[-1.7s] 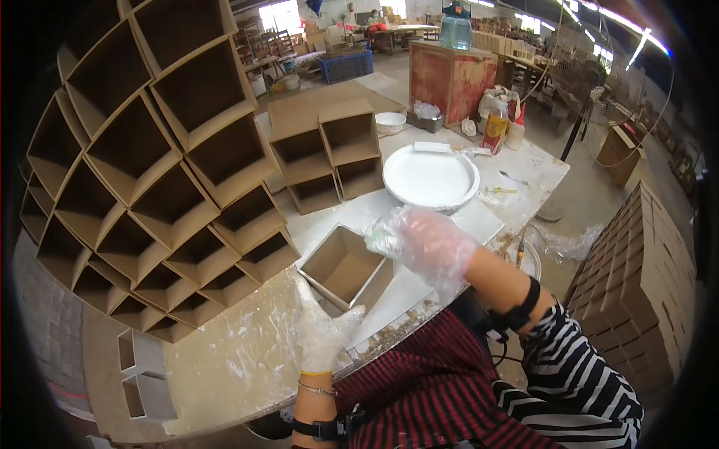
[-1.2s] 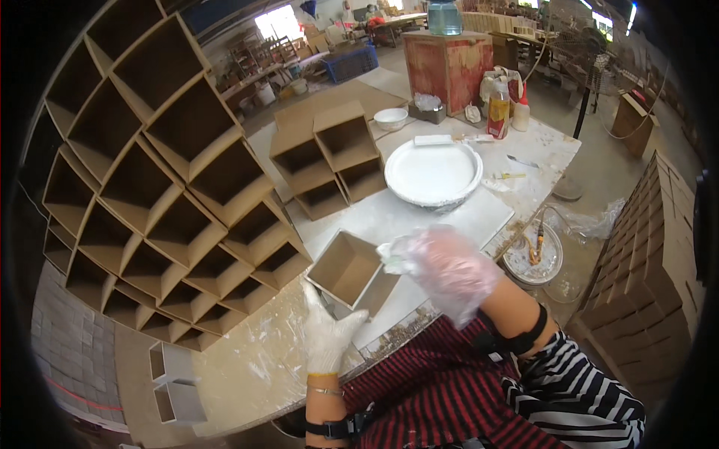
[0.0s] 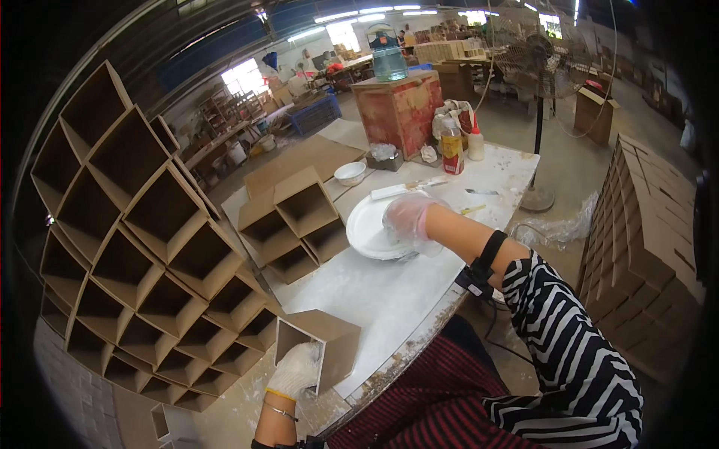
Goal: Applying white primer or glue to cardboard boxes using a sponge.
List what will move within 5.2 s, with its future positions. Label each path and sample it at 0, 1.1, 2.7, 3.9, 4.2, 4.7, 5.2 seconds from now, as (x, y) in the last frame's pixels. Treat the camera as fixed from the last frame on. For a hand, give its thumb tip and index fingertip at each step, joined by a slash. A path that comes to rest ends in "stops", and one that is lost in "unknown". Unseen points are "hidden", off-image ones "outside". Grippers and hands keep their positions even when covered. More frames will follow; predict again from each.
open cardboard box: (319, 349) (297, 346) (338, 361) (326, 338) (341, 361) (298, 343) (301, 358)
green sponge cloth: (392, 228) (348, 320) (305, 344) (349, 371) (301, 339) (394, 323) (400, 327)
left hand: (334, 361)/(327, 356) (311, 342)/(300, 326) (310, 350)/(324, 334) (320, 348)/(321, 331) (316, 334)/(323, 321) (259, 351)/(268, 334) (271, 367)/(269, 351)
right hand: (397, 236)/(400, 229) (352, 338)/(334, 325) (316, 361)/(289, 363) (365, 380)/(331, 387) (326, 369)/(300, 378) (379, 329)/(366, 314) (402, 315)/(382, 305)

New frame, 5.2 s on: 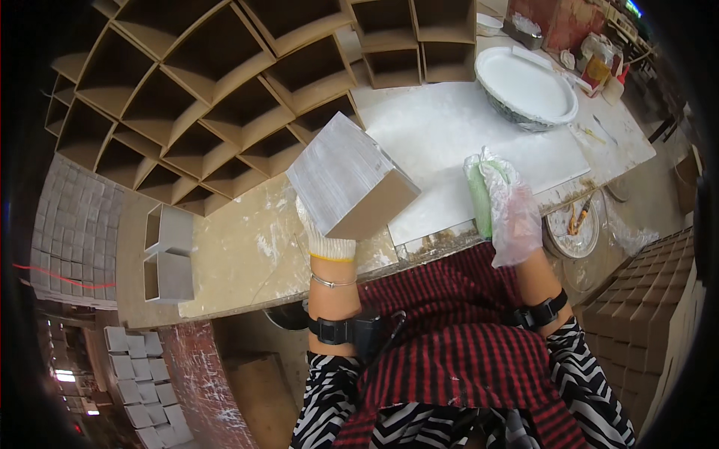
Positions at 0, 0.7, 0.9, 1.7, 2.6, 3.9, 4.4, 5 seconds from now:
open cardboard box: (351, 180) (339, 167) (333, 168) (330, 171) (402, 132) (396, 125) stops
green sponge cloth: (480, 195) (482, 197) (481, 198) (482, 198) (478, 160) stops
left hand: (314, 177)/(319, 157) (280, 183)/(290, 166) (275, 181)/(286, 165) (273, 180)/(287, 164) (411, 98)/(418, 119) (417, 249)/(427, 215) stops
right hand: (506, 183)/(489, 158) (487, 192)/(480, 163) (488, 193)/(479, 164) (487, 192)/(483, 160) (504, 164)/(495, 129) (560, 87)/(555, 83) (557, 91)/(556, 89) (566, 90)/(563, 88)

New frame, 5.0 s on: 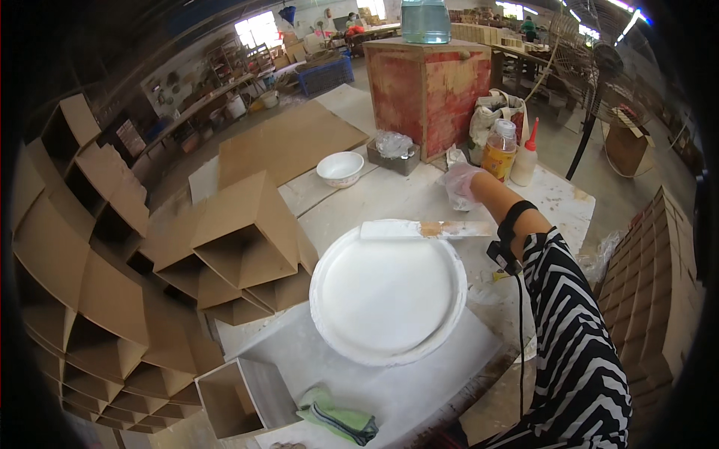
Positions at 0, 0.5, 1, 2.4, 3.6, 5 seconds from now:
crumpled white rag: (455, 157) (432, 124) outside outside outside hidden
left hand: outside outside outside/(315, 443) outside outside unknown
right hand: (466, 192)/(461, 190) (480, 146)/(458, 122) (454, 402)/(437, 400) outside outside unknown

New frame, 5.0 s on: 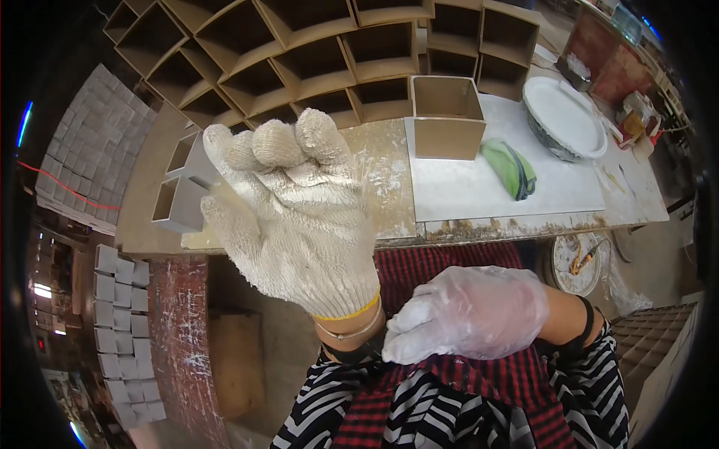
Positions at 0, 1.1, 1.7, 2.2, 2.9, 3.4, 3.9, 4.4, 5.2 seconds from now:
crumpled white rag: (400, 341) (415, 324) (395, 345) (415, 338) (410, 328) (409, 341) (423, 338) (424, 335) (398, 343)
left hand: (208, 217)/(217, 140) (213, 213)/(220, 134) (228, 218)/(232, 126) (231, 221)/(232, 130) (228, 216)/(237, 128) (226, 223)/(234, 140) (230, 218)/(239, 140) (225, 215)/(230, 140) (231, 216)/(242, 133)
right hand: (429, 347)/(393, 352) (423, 329)/(403, 315) (425, 342)/(398, 345) (435, 336)/(390, 345) (423, 338)/(397, 324) (430, 347)/(406, 348) (442, 336)/(414, 340) (439, 334)/(419, 338) (421, 349)/(395, 344)

